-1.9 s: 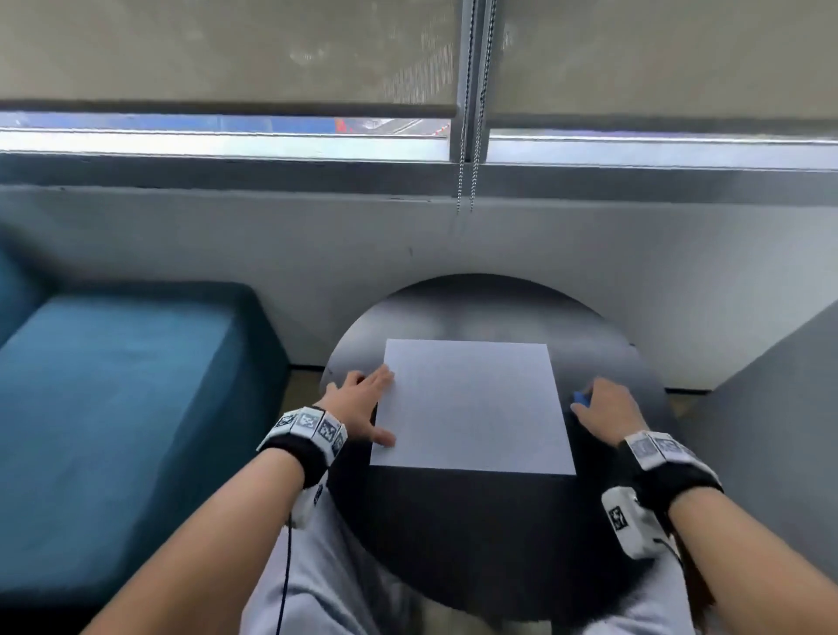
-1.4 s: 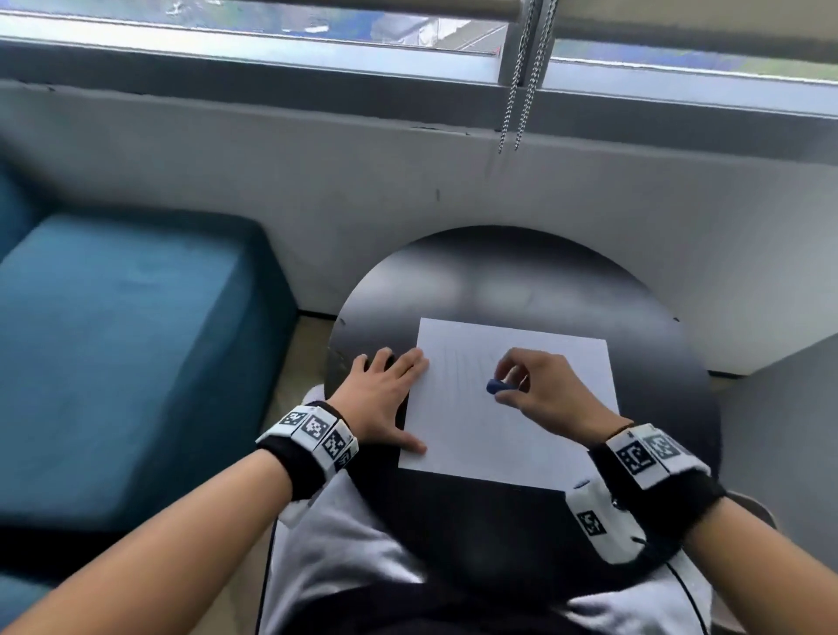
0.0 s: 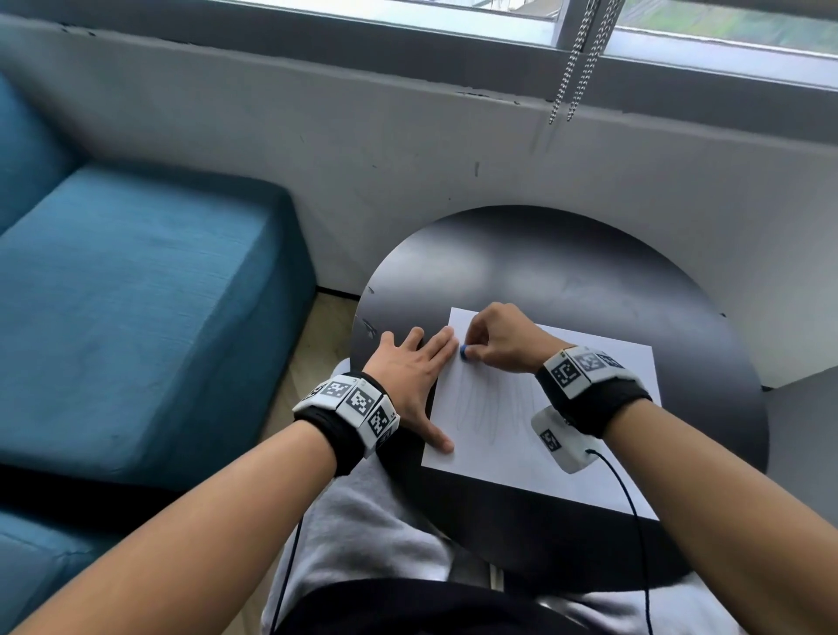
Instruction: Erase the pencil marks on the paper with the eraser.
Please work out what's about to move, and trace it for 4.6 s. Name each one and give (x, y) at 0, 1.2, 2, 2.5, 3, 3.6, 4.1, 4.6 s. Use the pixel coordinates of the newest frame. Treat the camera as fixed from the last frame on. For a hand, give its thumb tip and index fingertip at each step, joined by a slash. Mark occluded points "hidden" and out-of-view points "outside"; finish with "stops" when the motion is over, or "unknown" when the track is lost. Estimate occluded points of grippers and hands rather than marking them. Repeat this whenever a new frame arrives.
small blue eraser: (465, 352) (454, 407) (454, 402) (458, 349) (458, 373) (457, 382) (456, 423) (453, 395)
right hand: (466, 353)/(469, 354) (457, 408)/(456, 405) (459, 404)/(457, 402) (462, 349)/(464, 350) (461, 372)/(466, 372) (458, 385)/(462, 380) (457, 426)/(457, 423) (455, 395)/(456, 392)

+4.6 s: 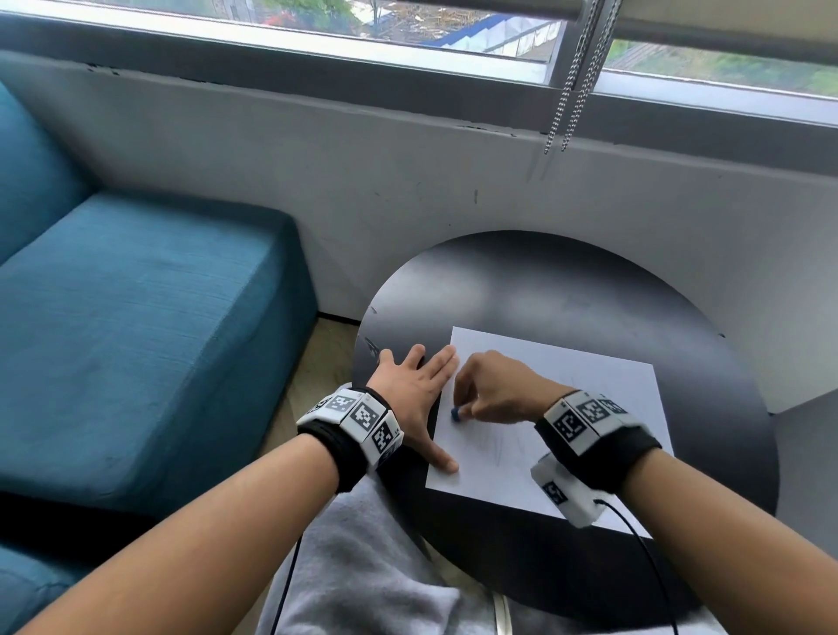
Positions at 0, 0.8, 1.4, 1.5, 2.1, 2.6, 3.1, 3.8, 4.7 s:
small blue eraser: (456, 414) (452, 422) (461, 370) (460, 384) (466, 362) (463, 416) (467, 416) (472, 402) (465, 384)
right hand: (458, 414)/(459, 411) (457, 428)/(460, 427) (462, 373)/(466, 371) (462, 390)/(466, 389) (466, 364)/(470, 363) (465, 419)/(470, 418) (469, 417)/(471, 416) (473, 404)/(477, 404) (466, 385)/(469, 385)

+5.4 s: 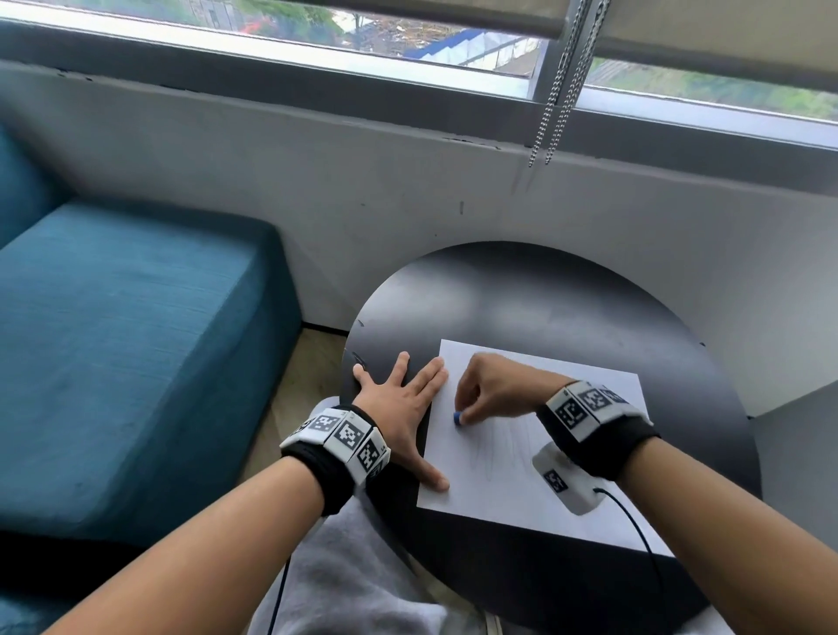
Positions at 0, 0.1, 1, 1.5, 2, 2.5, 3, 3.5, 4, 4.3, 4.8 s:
small blue eraser: (458, 419) (458, 420) (465, 384) (463, 374) (463, 404) (459, 417) (462, 381) (460, 451) (462, 402) (462, 420) (466, 381)
right hand: (462, 419)/(464, 420) (462, 418)/(466, 418) (465, 383)/(467, 383) (463, 375)/(465, 379) (465, 404)/(467, 403) (459, 421)/(463, 420) (461, 383)/(465, 382) (464, 453)/(463, 450) (463, 408)/(466, 407) (464, 420)/(465, 418) (467, 382)/(470, 384)

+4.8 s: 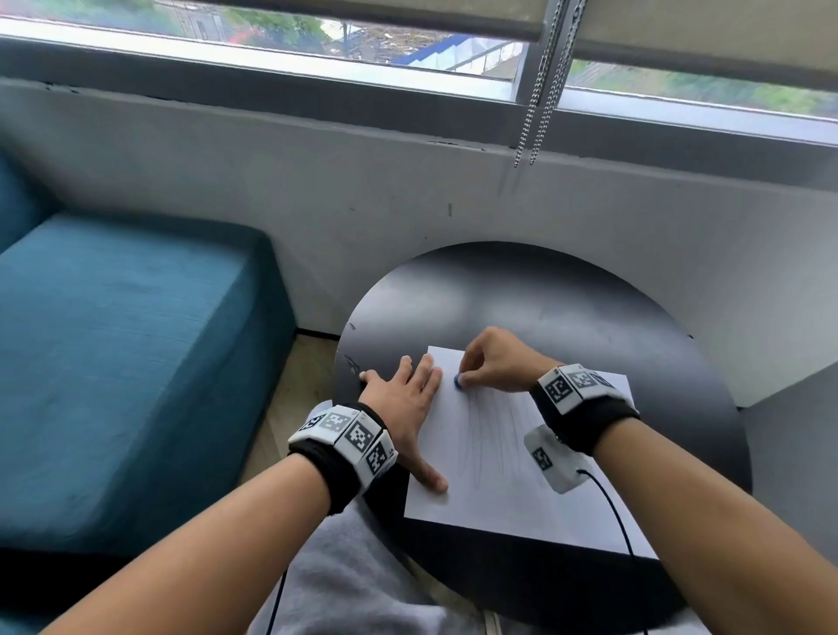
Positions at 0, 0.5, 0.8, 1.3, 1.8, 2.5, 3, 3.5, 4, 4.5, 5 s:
small blue eraser: (458, 381) (454, 418) (454, 408) (454, 420) (458, 475) (451, 374) (445, 438) (448, 428) (459, 465) (463, 456) (469, 417)
right hand: (459, 382)/(463, 383) (456, 417)/(457, 417) (457, 412)/(462, 413) (457, 424)/(459, 424) (461, 479)/(462, 478) (452, 378)/(455, 378) (447, 439)/(451, 434) (450, 429)/(453, 426) (461, 466)/(464, 463) (465, 456)/(469, 457) (472, 418)/(479, 418)

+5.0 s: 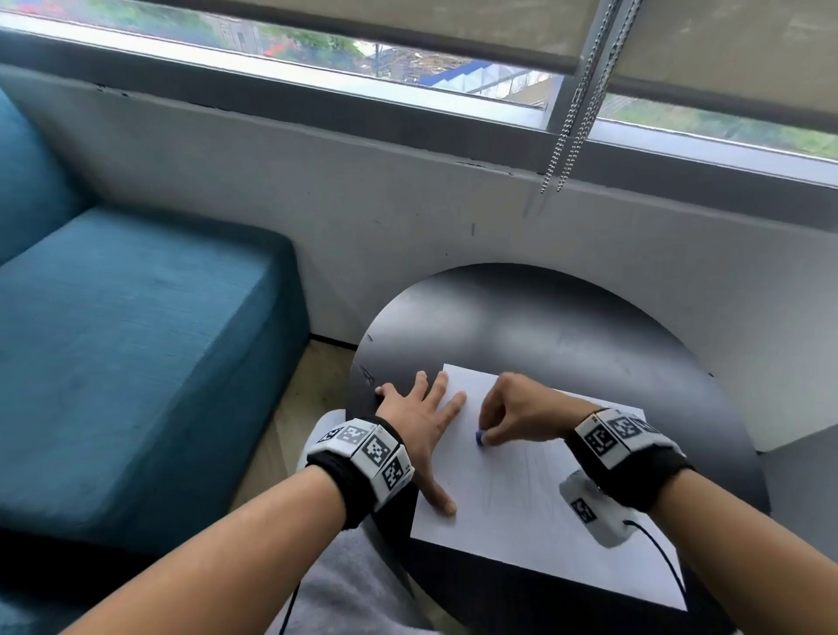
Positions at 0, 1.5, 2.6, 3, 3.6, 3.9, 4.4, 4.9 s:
small blue eraser: (481, 439) (478, 443) (472, 403) (478, 413) (480, 425) (478, 433) (480, 434) (479, 418)
right hand: (484, 440)/(491, 441) (480, 444)/(484, 445) (472, 408)/(475, 406) (482, 415)/(483, 414) (484, 428)/(485, 427) (482, 436)/(482, 434) (485, 436)/(488, 437) (483, 420)/(482, 418)

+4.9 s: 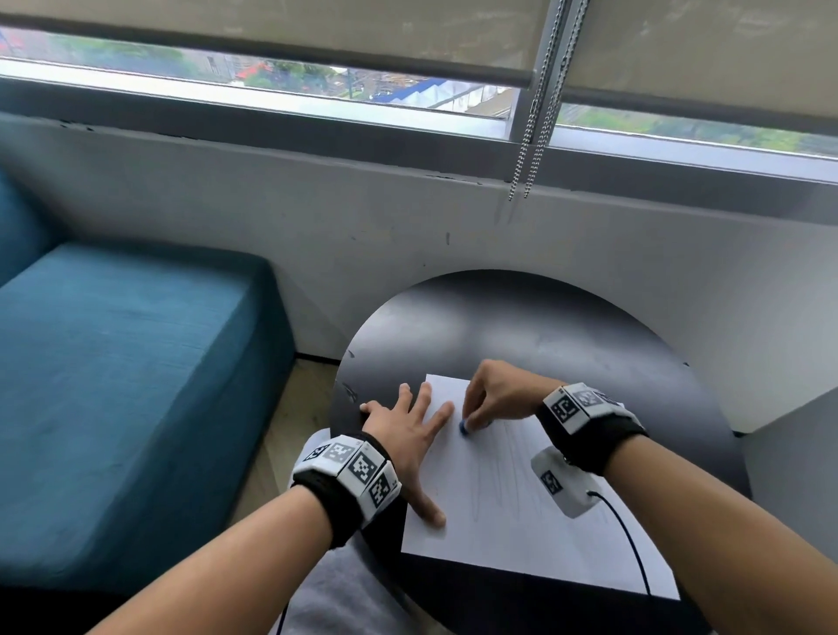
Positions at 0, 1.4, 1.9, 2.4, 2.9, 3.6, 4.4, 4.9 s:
small blue eraser: (465, 427) (466, 490) (461, 416) (467, 507) (458, 439) (443, 427) (446, 427) (467, 479)
left hand: (438, 527)/(451, 401) (439, 528)/(453, 402) (439, 527)/(450, 399) (440, 528)/(449, 401) (440, 527)/(442, 397) (439, 527)/(440, 398) (440, 526)/(435, 396) (440, 527)/(430, 391)
right hand: (469, 429)/(468, 427) (471, 490)/(472, 490) (465, 418)/(468, 418) (470, 507)/(471, 504) (460, 442)/(467, 444) (447, 430)/(453, 432) (448, 430)/(452, 428) (471, 486)/(477, 487)

